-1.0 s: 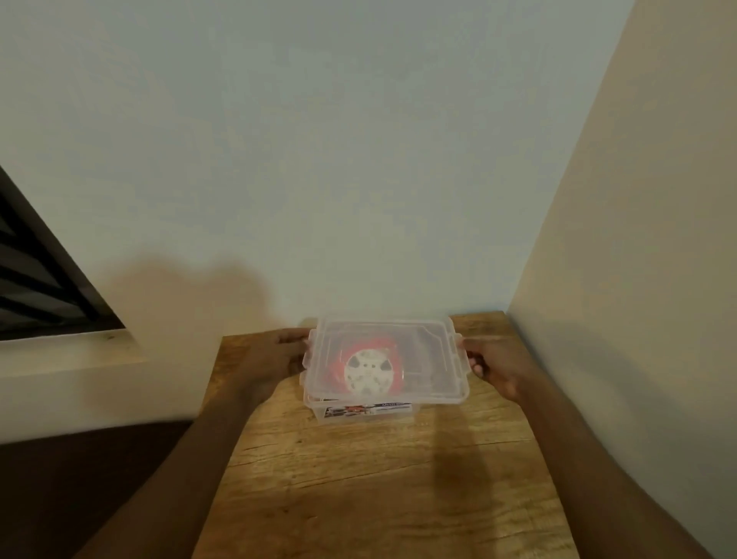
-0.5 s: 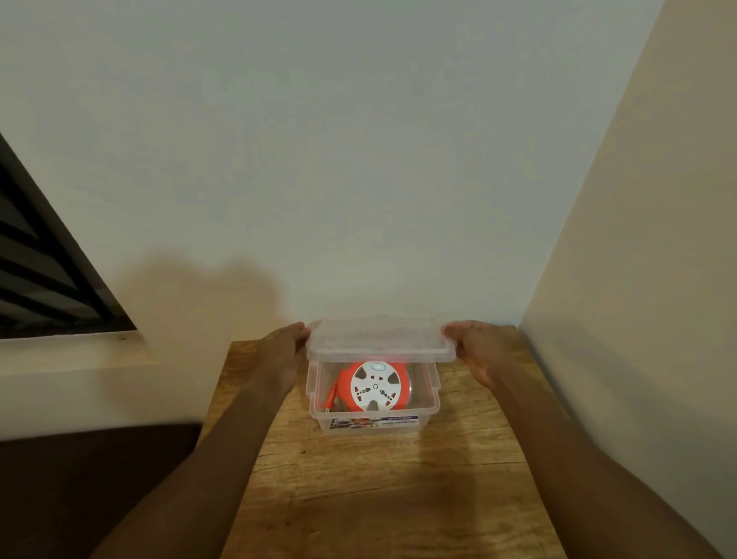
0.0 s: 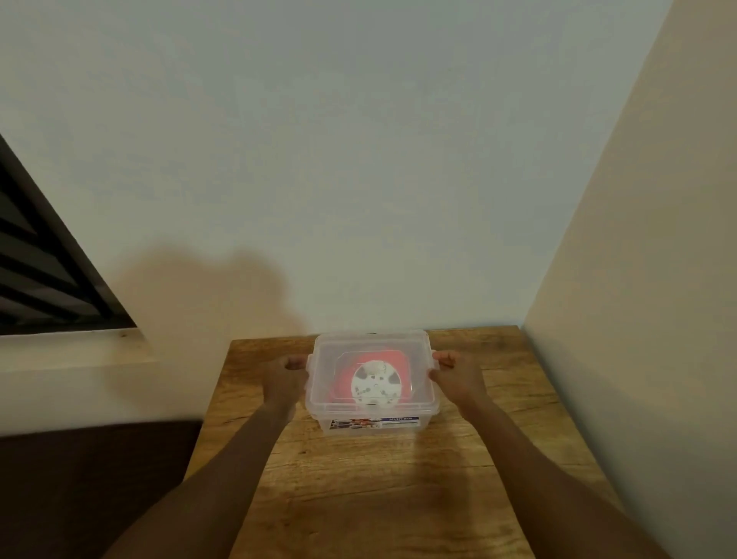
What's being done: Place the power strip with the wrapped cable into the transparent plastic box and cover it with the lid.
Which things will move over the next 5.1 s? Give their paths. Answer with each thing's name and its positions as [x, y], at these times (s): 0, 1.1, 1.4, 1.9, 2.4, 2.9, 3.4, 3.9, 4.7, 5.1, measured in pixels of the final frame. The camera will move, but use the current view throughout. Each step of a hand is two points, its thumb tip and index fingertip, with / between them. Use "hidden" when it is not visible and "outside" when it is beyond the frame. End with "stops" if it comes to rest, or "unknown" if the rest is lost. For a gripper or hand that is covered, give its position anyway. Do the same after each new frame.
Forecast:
translucent plastic lid: [372, 370] [376, 379] [376, 379] [381, 378] [373, 379] [377, 379] [379, 381] [377, 383] [411, 367] [492, 327]
transparent plastic box with red latches: [373, 398] [373, 398] [373, 398] [373, 398] [373, 398] [373, 398] [380, 399] [379, 400] [410, 387] [494, 346]
left hand: [306, 381]/[308, 364] [318, 383]/[318, 394] [318, 383]/[318, 394] [320, 384]/[323, 390] [319, 386]/[317, 387] [321, 386]/[317, 383] [322, 386]/[320, 382] [323, 390]/[313, 380] [349, 362]/[360, 368] [427, 329]/[437, 330]
right hand: [430, 377]/[431, 358] [437, 378]/[439, 395] [433, 380]/[444, 384] [312, 371]/[321, 346] [391, 360]/[410, 334] [420, 372]/[425, 387] [429, 374]/[438, 369] [430, 371]/[435, 361] [467, 369]/[469, 353] [549, 321]/[543, 314]

